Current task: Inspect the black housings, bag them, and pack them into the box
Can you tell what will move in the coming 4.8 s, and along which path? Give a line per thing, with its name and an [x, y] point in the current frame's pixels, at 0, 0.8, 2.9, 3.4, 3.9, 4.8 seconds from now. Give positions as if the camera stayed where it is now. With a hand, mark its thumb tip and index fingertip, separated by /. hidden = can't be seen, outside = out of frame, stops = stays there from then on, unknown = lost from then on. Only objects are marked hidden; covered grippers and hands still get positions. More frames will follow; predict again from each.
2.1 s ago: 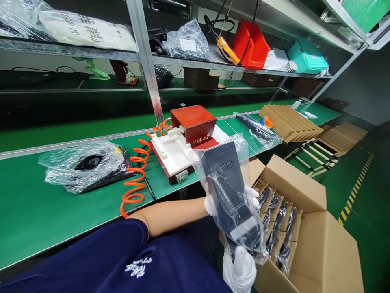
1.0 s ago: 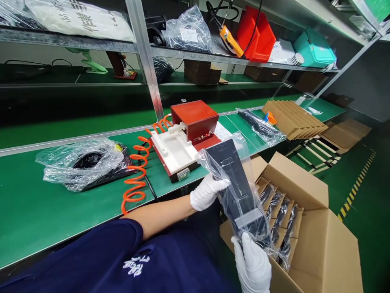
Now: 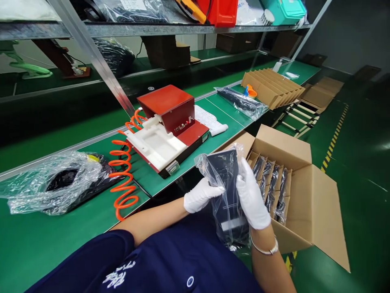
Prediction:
black housing in clear plastic bag: [227, 196] [238, 172] hidden hidden [244, 172] [244, 172]
left hand: [227, 189]/[228, 179] [230, 169]/[228, 159] [221, 189]/[218, 186] [221, 200]/[219, 197] [216, 197]/[215, 194] [220, 158]/[224, 150]
right hand: [238, 177]/[243, 159] [246, 210]/[260, 206] unknown

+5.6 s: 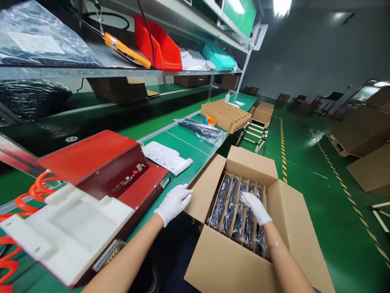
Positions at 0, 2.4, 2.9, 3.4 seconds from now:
cardboard divider grid: [226, 116] [247, 119] stops
orange tape dispenser: [211, 120] [212, 126] [208, 124] [202, 120]
left hand: [189, 197]/[193, 194] [213, 122]/[209, 122] [212, 119]/[209, 119] [210, 118]/[207, 118]
right hand: [244, 192]/[240, 193] [243, 147]/[241, 148] [242, 149]/[241, 150] [237, 153]/[238, 155]

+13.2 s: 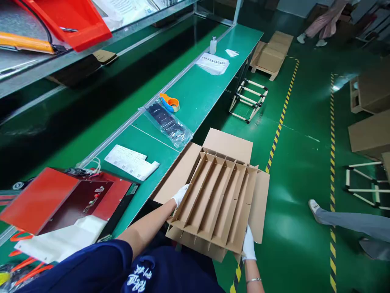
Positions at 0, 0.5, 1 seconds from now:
cardboard divider grid: [214, 201] [214, 191] [215, 189]
left hand: [195, 184]/[196, 182] [193, 179]/[193, 176] [193, 180]/[192, 173]
right hand: [242, 224]/[240, 218] [238, 210]/[237, 206] [245, 211]/[243, 206]

